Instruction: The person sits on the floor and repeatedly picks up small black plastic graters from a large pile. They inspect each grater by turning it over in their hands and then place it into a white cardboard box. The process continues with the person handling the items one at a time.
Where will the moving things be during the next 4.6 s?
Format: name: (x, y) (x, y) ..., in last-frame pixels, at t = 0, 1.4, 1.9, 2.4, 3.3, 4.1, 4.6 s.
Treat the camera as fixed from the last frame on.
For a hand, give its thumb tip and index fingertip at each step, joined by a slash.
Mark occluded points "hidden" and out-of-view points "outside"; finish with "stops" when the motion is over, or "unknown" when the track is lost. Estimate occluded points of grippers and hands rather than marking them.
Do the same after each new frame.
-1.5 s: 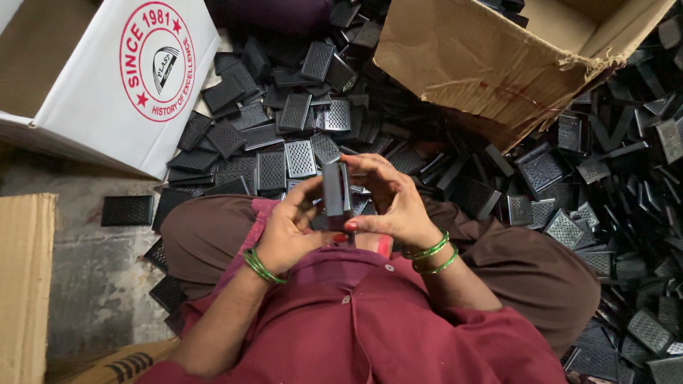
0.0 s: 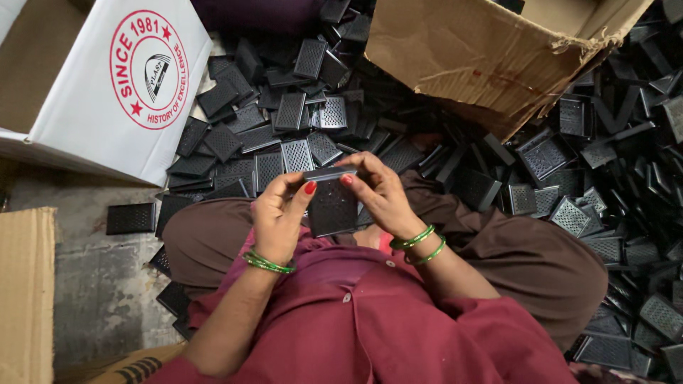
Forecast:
black plastic grater: hidden hidden hidden hidden (255, 135) (265, 132) (294, 132)
left hand: (310, 187)/(308, 175) (300, 138)/(294, 136) (292, 141)/(288, 142) (283, 139)/(269, 136) (273, 133)/(262, 130) (279, 131)/(272, 124) (288, 128)/(298, 121)
right hand: (347, 178)/(342, 168) outside (271, 100)/(263, 65) (306, 142)/(296, 130) (349, 162)/(352, 150) (316, 135)/(318, 111) (299, 128)/(305, 109)

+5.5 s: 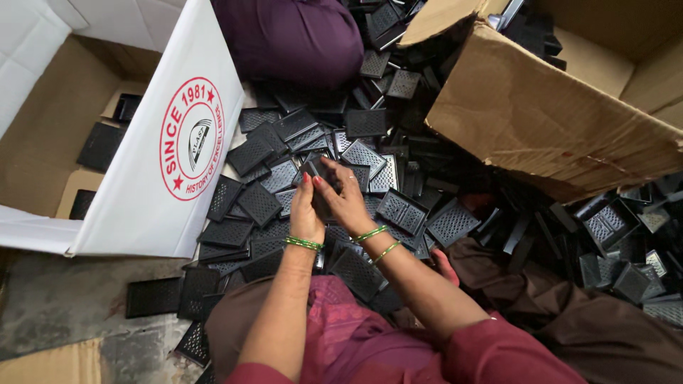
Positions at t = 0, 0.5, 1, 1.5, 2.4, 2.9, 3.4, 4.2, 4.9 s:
black plastic grater: (319, 183) (318, 188) (319, 189) (316, 190) (320, 194) (319, 203) (321, 202) (322, 199) (653, 84)
left hand: (305, 179)/(320, 170) (303, 182)/(320, 176) (303, 182)/(322, 178) (303, 181)/(322, 177) (305, 182)/(322, 180) (302, 184)/(319, 184) (310, 189)/(320, 191) (310, 180)/(307, 192) (323, 184)/(318, 187)
right hand: (317, 182)/(325, 160) (316, 188)/(324, 159) (316, 187)/(322, 162) (319, 186)/(325, 164) (319, 188)/(322, 166) (317, 192)/(315, 171) (319, 189)/(320, 170) (336, 180)/(335, 182) (608, 106)/(657, 84)

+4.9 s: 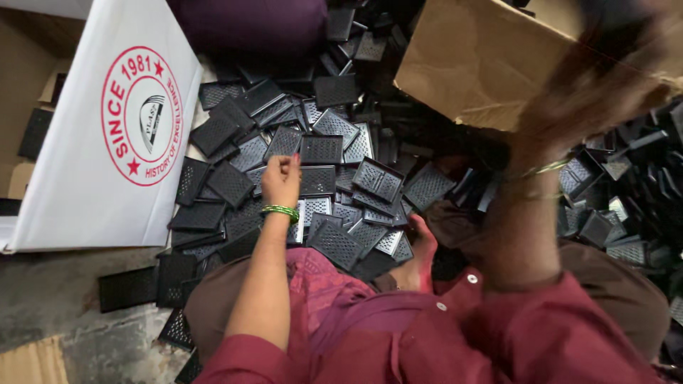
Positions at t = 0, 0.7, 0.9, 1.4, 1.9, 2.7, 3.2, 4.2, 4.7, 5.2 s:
black plastic grater: hidden (323, 184) (316, 183) (318, 176) (330, 166) (324, 152) (329, 159) (309, 178) hidden hidden
black plastic grater half: hidden (368, 177) (369, 169) (339, 160) (342, 149) (331, 144) hidden hidden hidden hidden
left hand: (297, 159)/(293, 163) (332, 196)/(314, 180) (323, 162)/(317, 158) (302, 151)/(334, 146) (324, 156)/(333, 141) (330, 170)/(322, 143) (329, 176)/(327, 158) (288, 148)/(289, 163) (326, 175)/(311, 178) (322, 201)/(305, 185)
right hand: (574, 54)/(621, 27) (364, 193)/(364, 152) (364, 181)/(368, 148) (348, 154)/(354, 138) (335, 160)/(349, 123) (334, 169)/(338, 128) (334, 175)/(334, 136) (315, 194)/(317, 174) (605, 32)/(623, 5) (396, 111)/(395, 88)

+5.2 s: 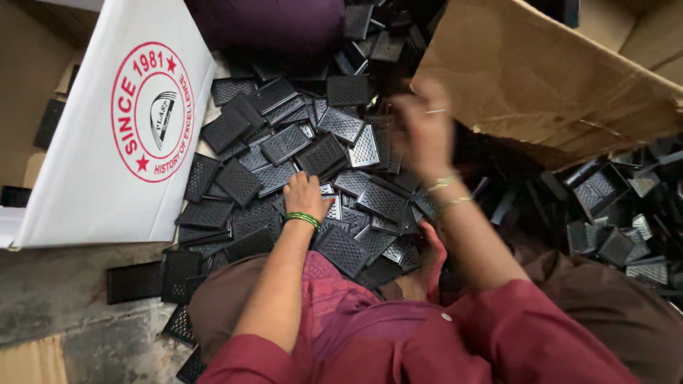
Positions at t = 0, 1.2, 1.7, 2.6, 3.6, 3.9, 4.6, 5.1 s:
black plastic grater: hidden (313, 183) (315, 187) (310, 182) (332, 163) (324, 165) (323, 170) (326, 185)
left hand: (331, 200)/(314, 184) (300, 157)/(306, 162) (317, 170)/(295, 167) (307, 163)/(297, 154) (329, 156)/(318, 132) (327, 164)/(314, 134) (324, 161)/(309, 144) (303, 155)/(311, 145)
right hand: (410, 112)/(411, 89) (323, 186)/(320, 157) (365, 92)/(382, 70) (366, 133)/(361, 113) (338, 164)/(339, 135) (331, 174)/(335, 144) (329, 171)/(327, 146) (334, 166)/(325, 148)

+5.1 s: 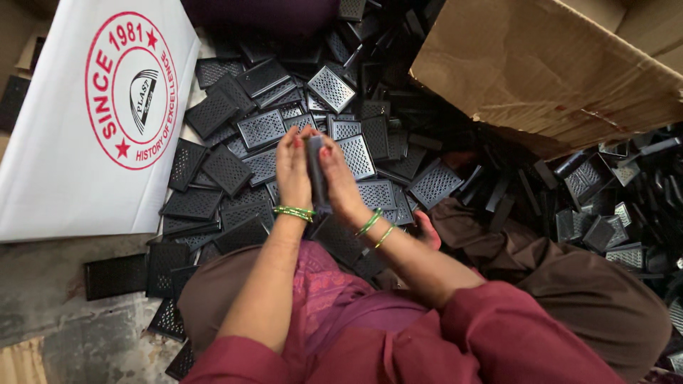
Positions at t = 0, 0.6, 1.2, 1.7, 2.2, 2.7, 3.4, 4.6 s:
black plastic grater: (317, 174) (300, 160) hidden hidden hidden hidden hidden hidden
black plastic grater: hidden hidden hidden hidden hidden hidden (332, 220) (326, 241)
left hand: (293, 142)/(301, 132) (271, 133)/(280, 146) (336, 165)/(319, 157) (336, 188)/(321, 172) (332, 187)/(319, 173) (321, 184)/(305, 167) (350, 249)/(329, 205) (336, 247)/(322, 223)
right hand: (326, 154)/(316, 135) (305, 193)/(309, 170) (653, 2)/outside (389, 141)/(395, 113) (361, 164)/(362, 132) (399, 165)/(404, 158) (455, 168)/(482, 148) (390, 183)/(388, 173)

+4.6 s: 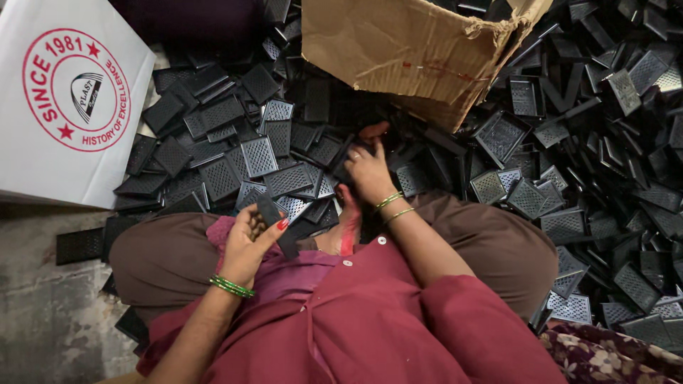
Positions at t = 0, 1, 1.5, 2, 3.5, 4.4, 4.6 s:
black plastic grater: (273, 221) (259, 211) (274, 217) (285, 218) hidden hidden hidden
black plastic grater half: (347, 162) (283, 209) (283, 206) hidden hidden hidden hidden
left hand: (280, 225)/(272, 206) (261, 218)/(257, 197) (276, 232)/(261, 200) (276, 220)/(281, 206) (279, 230)/(268, 190) (285, 234)/(275, 193) (285, 233)/(274, 192)
right hand: (351, 173)/(347, 164) (278, 222)/(273, 188) (279, 216)/(270, 187) (289, 200)/(286, 192) (371, 79)/(374, 67) (336, 196)/(328, 169) (363, 200)/(358, 170)

